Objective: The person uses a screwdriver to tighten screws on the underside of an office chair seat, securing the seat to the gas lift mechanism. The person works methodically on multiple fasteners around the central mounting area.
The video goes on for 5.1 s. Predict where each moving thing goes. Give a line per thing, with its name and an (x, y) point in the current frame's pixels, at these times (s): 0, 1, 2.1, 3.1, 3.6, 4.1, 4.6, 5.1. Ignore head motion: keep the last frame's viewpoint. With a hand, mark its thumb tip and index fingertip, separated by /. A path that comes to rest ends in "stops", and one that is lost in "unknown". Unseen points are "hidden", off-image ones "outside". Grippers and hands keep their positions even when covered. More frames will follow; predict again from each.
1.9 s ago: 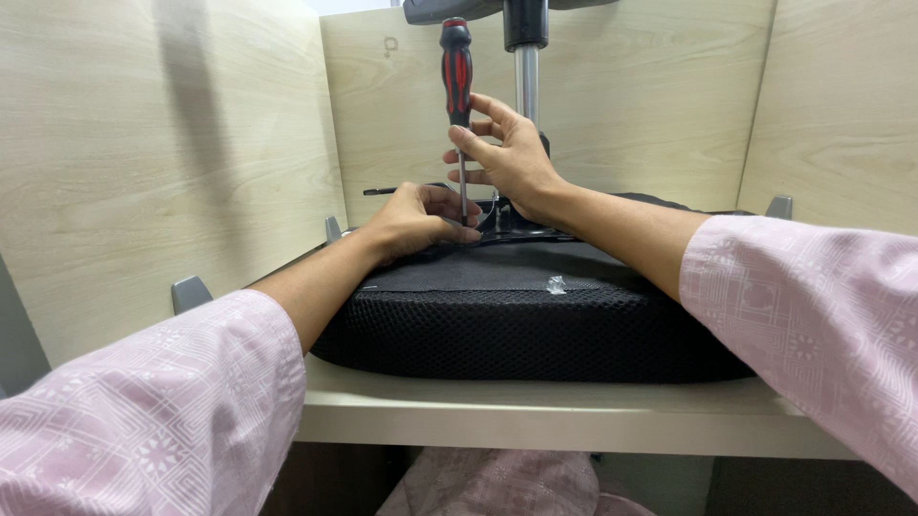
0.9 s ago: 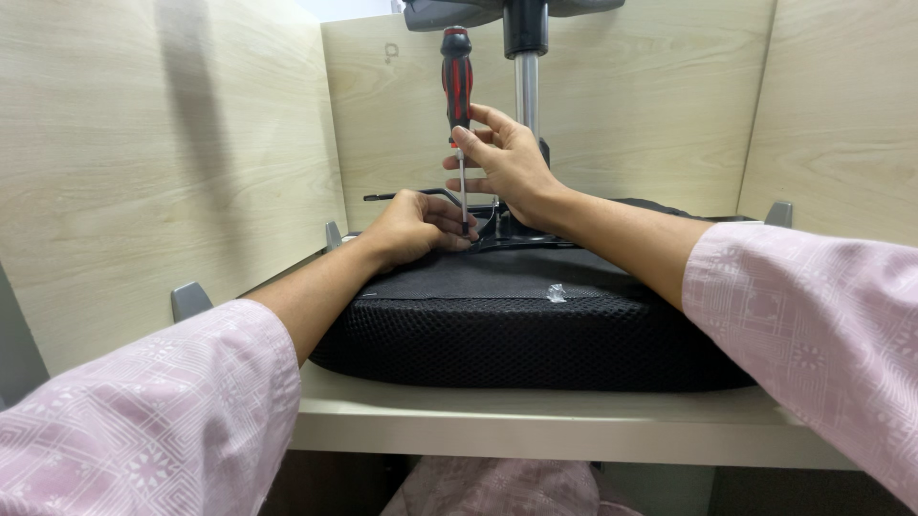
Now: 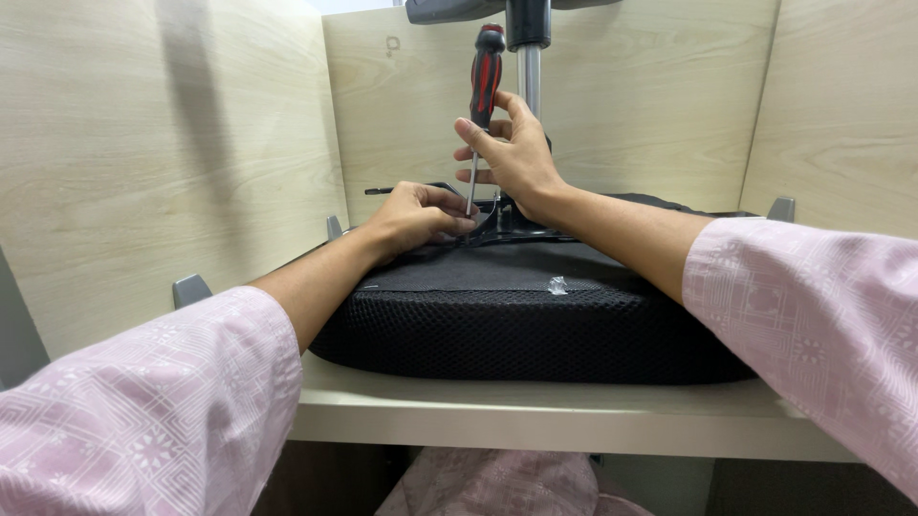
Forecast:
red and black screwdriver: (482, 106) (471, 107) (472, 100) (492, 103) (485, 104) (458, 100) (469, 94) (450, 94)
right hand: (462, 125)/(480, 100) (478, 126)/(491, 74) (459, 105)/(460, 90) (464, 112)/(488, 93) (474, 109)/(484, 104) (466, 120)/(477, 90) (459, 121)/(484, 87) (436, 130)/(455, 90)

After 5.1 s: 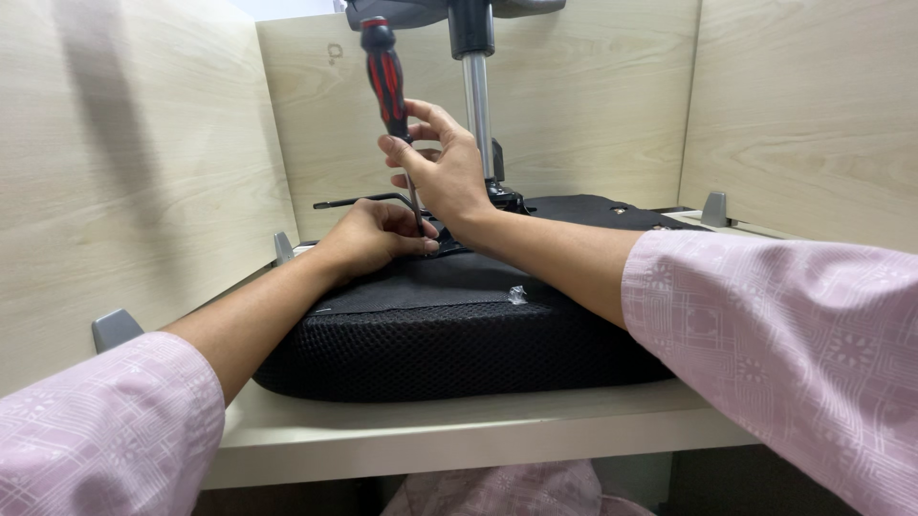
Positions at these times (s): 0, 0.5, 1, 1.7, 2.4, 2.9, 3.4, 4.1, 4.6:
red and black screwdriver: (392, 106) (399, 103) (415, 112) (422, 121) (425, 109) (430, 108) (430, 115) (424, 113) (419, 109)
right hand: (379, 143)/(396, 102) (388, 132)/(412, 102) (401, 130)/(421, 118) (419, 132)/(429, 109) (406, 125)/(429, 111) (402, 120)/(427, 104) (425, 114)/(433, 104) (421, 119)/(436, 90) (411, 122)/(413, 101)

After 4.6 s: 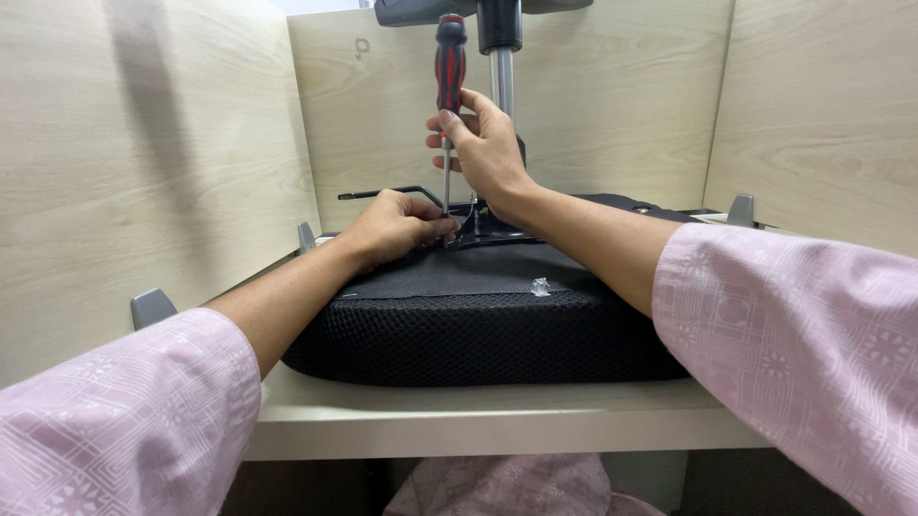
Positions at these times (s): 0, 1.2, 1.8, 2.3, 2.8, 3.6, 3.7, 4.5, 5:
red and black screwdriver: (449, 100) (465, 109) (458, 107) (452, 106) (443, 103) (431, 95) (423, 96) (438, 99) (438, 99)
right hand: (442, 113)/(443, 92) (465, 123)/(485, 86) (452, 117)/(463, 86) (444, 120)/(453, 84) (437, 116)/(441, 88) (415, 122)/(428, 91) (422, 120)/(432, 89) (435, 108)/(431, 102) (437, 109)/(437, 93)

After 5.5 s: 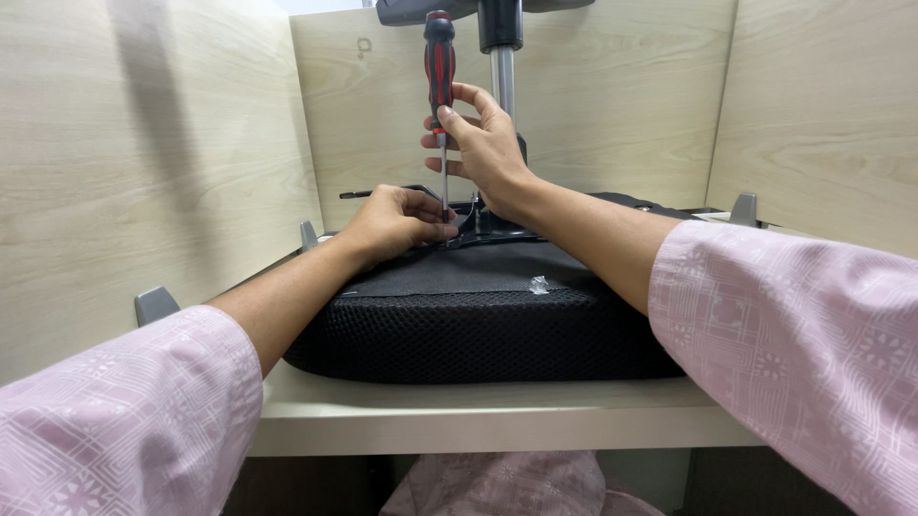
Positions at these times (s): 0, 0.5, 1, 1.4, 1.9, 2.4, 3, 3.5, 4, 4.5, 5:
red and black screwdriver: (440, 97) (454, 102) (454, 95) (459, 99) (462, 104) (464, 104) (460, 104) (453, 96) (456, 93) (458, 93) (450, 95)
right hand: (438, 109)/(441, 90) (452, 110)/(457, 90) (435, 108)/(451, 93) (429, 108)/(440, 94) (451, 109)/(466, 76) (451, 115)/(465, 75) (444, 113)/(477, 66) (443, 113)/(469, 58) (444, 111)/(468, 53) (448, 107)/(468, 54) (440, 113)/(480, 58)

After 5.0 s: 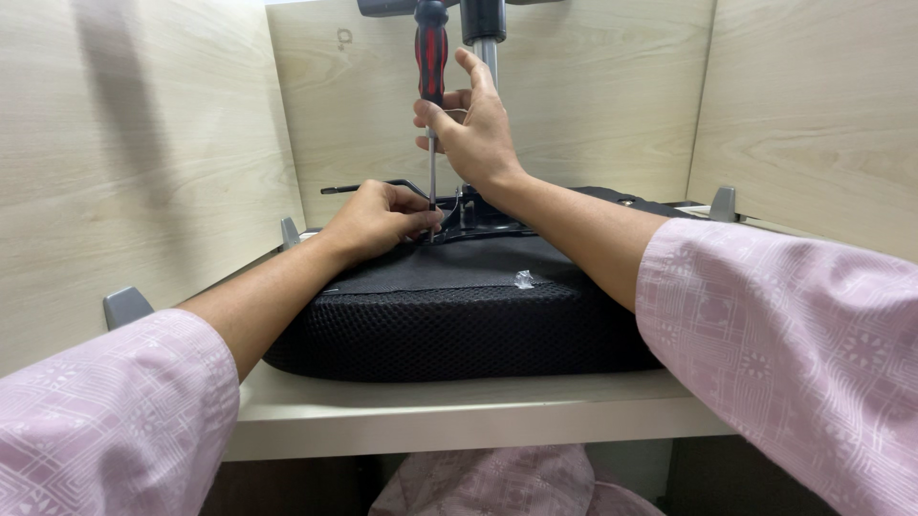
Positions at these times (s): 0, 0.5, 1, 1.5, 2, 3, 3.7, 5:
red and black screwdriver: (432, 86) (434, 90) (416, 91) (426, 89) (419, 89) (407, 97) (520, 81) (522, 101)
small metal screw: hidden hidden hidden hidden hidden hidden (566, 242) (527, 230)
left hand: (441, 217)/(436, 221) (439, 223)/(438, 214) (437, 219)/(431, 219) (440, 219)/(429, 220) (442, 226)/(420, 223) (439, 229)/(424, 219) (396, 246)/(409, 228) (526, 210)/(527, 204)
right hand: (422, 104)/(462, 48) (423, 106)/(456, 54) (414, 112)/(446, 51) (412, 112)/(429, 61) (405, 108)/(431, 57) (405, 120)/(412, 76) (519, 100)/(516, 78) (507, 117)/(517, 96)

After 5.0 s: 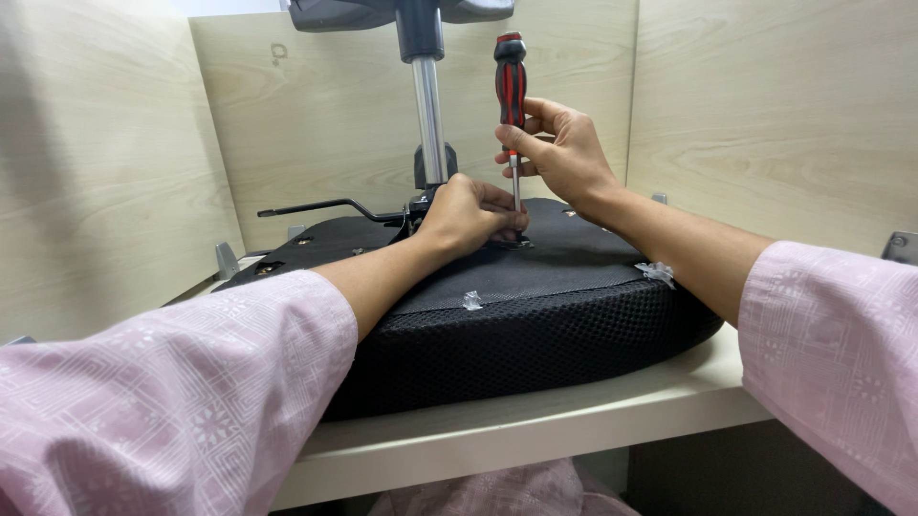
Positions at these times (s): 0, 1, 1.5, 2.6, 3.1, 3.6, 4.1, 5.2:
left hand: (519, 220)/(517, 214) (510, 209)/(517, 201) (524, 216)/(511, 209) (514, 198)/(517, 192) (516, 202)/(520, 187) (514, 199)/(520, 190) (516, 201)/(516, 194) (513, 199)/(517, 197)
right hand: (500, 132)/(505, 112) (491, 144)/(496, 127) (492, 139)/(496, 132) (503, 131)/(524, 75) (495, 136)/(512, 94) (497, 134)/(514, 88) (497, 137)/(517, 89) (487, 122)/(516, 126)

